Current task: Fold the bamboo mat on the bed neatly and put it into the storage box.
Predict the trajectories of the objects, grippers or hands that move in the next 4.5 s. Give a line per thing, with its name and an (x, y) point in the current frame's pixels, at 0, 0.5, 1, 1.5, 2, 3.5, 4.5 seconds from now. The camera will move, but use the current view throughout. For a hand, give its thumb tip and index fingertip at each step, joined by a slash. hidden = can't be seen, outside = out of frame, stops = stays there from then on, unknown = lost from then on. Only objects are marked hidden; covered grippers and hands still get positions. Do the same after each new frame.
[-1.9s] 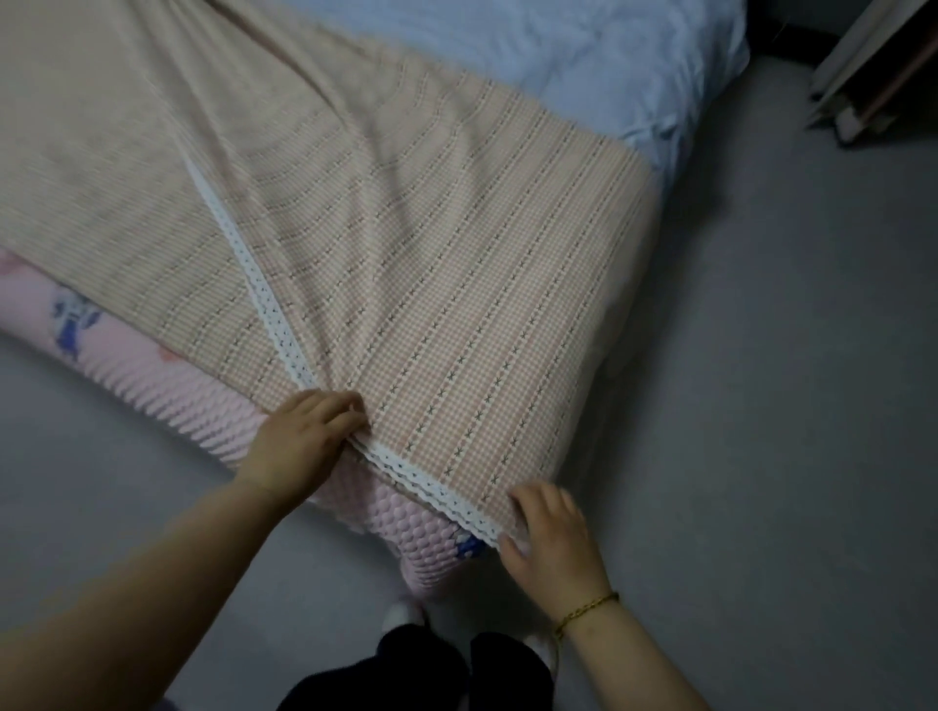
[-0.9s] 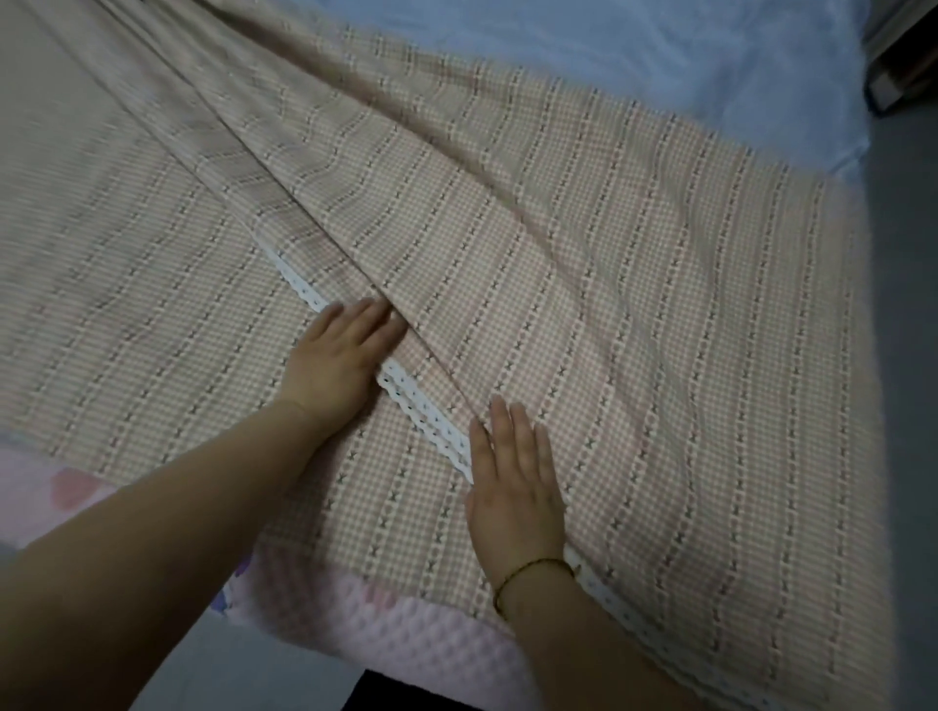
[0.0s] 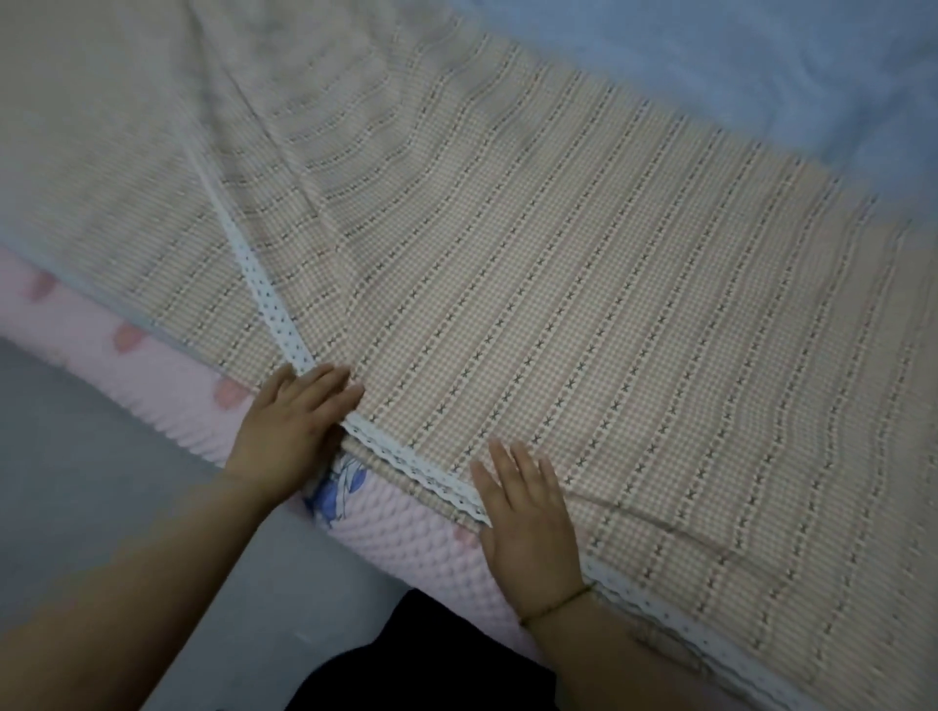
beige checked mat with white lace trim: (491, 315) (389, 247) (287, 209) (247, 179) (156, 110) (36, 43) outside
left hand: (337, 422)/(353, 384) (272, 295)/(313, 285) (196, 193)/(220, 167) (106, 291)/(144, 250) (69, 153)/(107, 159) outside outside
right hand: (477, 507)/(482, 454) (304, 347)/(307, 314) (283, 282)/(300, 268) (239, 344)/(238, 300) (123, 222)/(140, 209) outside outside

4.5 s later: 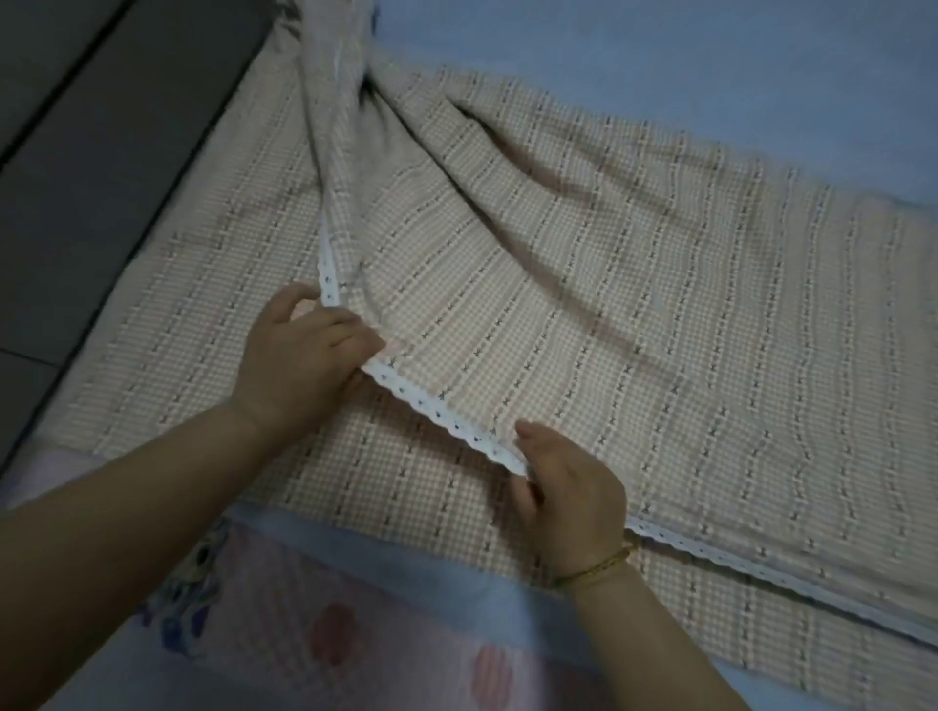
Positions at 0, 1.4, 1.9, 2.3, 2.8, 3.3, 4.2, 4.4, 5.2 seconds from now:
beige checked mat with white lace trim: (520, 344) (353, 277) (403, 291) (382, 287) (405, 293) (386, 290) (239, 237) (186, 230) (198, 262)
left hand: (368, 342)/(362, 342) (228, 173)/(245, 185) (90, 338)/(113, 313) (153, 325)/(193, 322) (233, 378)/(235, 359) (109, 304)/(122, 324) (65, 330)/(96, 335) (26, 308)/(56, 326) (30, 389)/(80, 389)
right hand: (522, 436)/(515, 437) (327, 327)/(341, 305) (314, 449)/(305, 377) (331, 413)/(323, 365) (329, 356)/(332, 383) (288, 405)/(284, 384) (121, 358)/(129, 330) (90, 331)/(116, 336) (69, 402)/(69, 397)

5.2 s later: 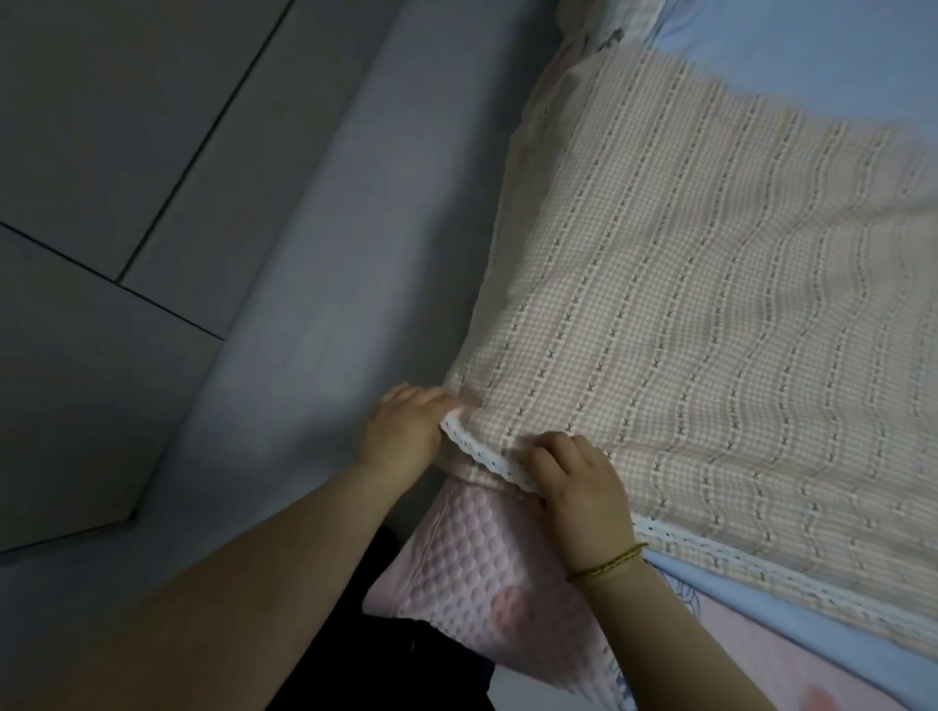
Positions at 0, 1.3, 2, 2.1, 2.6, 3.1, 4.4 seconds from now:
beige checked mat with white lace trim: (711, 330) (880, 401) outside outside outside outside outside
left hand: (438, 427)/(451, 421) (762, 605)/(756, 537) (864, 603)/(864, 567) (875, 618)/(865, 570) outside outside outside
right hand: (531, 458)/(524, 451) (851, 637)/(851, 613) outside outside outside outside outside

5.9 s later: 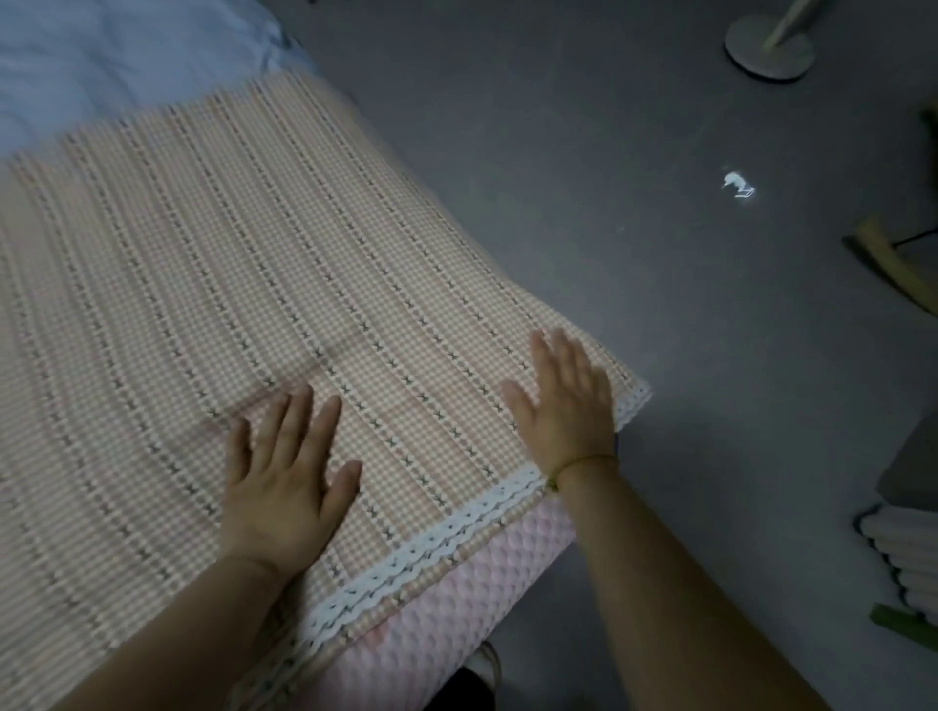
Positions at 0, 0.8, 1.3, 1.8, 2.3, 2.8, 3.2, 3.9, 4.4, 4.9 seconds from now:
beige checked mat with white lace trim: (249, 359) (129, 379) (129, 379) (129, 379) (129, 379) (129, 379) (129, 379) hidden hidden hidden
left hand: (352, 441)/(328, 403) outside unknown
right hand: (500, 377)/(532, 328) (329, 493)/(405, 430) unknown

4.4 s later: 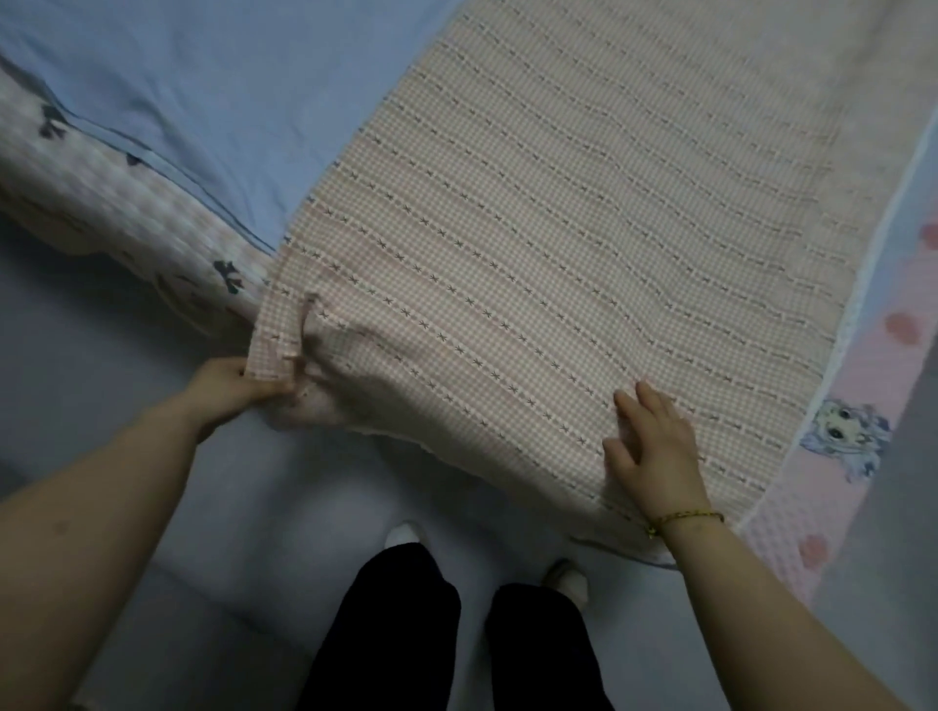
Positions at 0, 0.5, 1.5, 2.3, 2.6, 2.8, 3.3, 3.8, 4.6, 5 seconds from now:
beige checked mat with white lace trim: (601, 235) (684, 276) (621, 337) (659, 296) (671, 277) (711, 243) (706, 128) (696, 133) (662, 154) (659, 113)
left hand: (291, 387)/(281, 368) (551, 303)/(556, 327) (394, 366)/(409, 388) (397, 251)/(400, 235) (352, 202)/(367, 197) (339, 109)/(368, 126) (401, 209)/(377, 178) (359, 207)/(331, 212) (316, 185)/(302, 216) (293, 154)/(285, 188)
right hand: (603, 433)/(612, 383) (710, 618)/(702, 602) (630, 604)/(611, 596) (730, 625)/(695, 614) (742, 623)/(705, 618) (816, 566)/(774, 559) (796, 424)/(805, 412) (765, 462)/(771, 468) (876, 247)/(874, 252) (630, 435)/(594, 438)

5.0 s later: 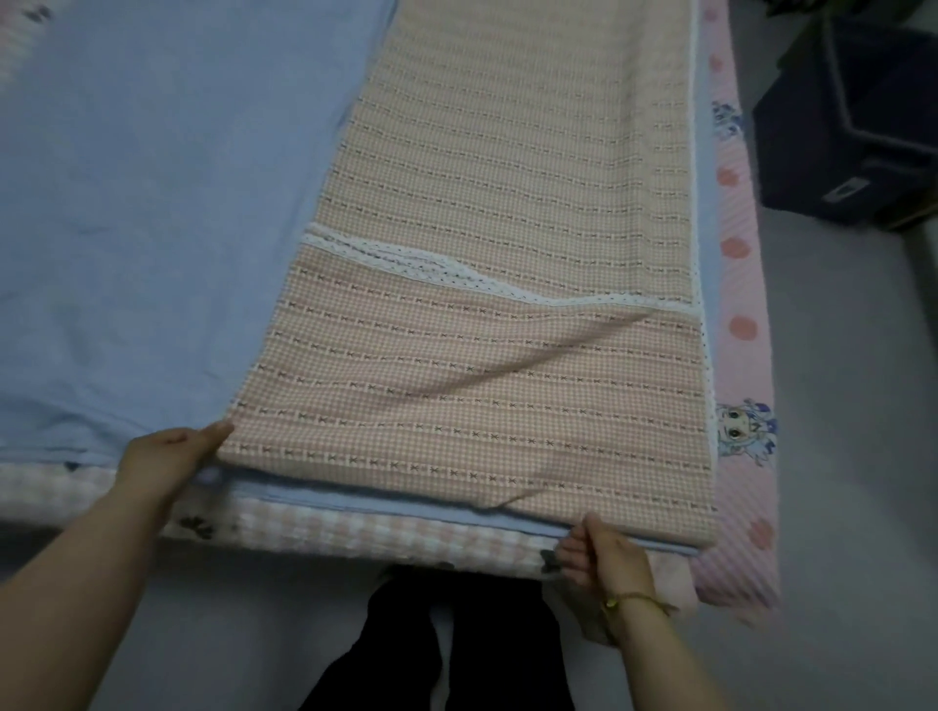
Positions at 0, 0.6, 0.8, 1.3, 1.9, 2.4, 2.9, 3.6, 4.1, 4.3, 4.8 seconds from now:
beige checked mat with white lace trim: (498, 271) (496, 265) (504, 263) (504, 252) hidden (567, 96) (525, 236) (498, 300) (520, 291) (520, 301) (517, 291)
left hand: (224, 417)/(226, 442) (287, 426)/(302, 426) (241, 406)/(259, 401) (294, 431)/(309, 422) unknown
right hand: (586, 513)/(560, 528) (622, 477)/(611, 472) (662, 475)/(658, 472) (620, 485)/(608, 486) unknown

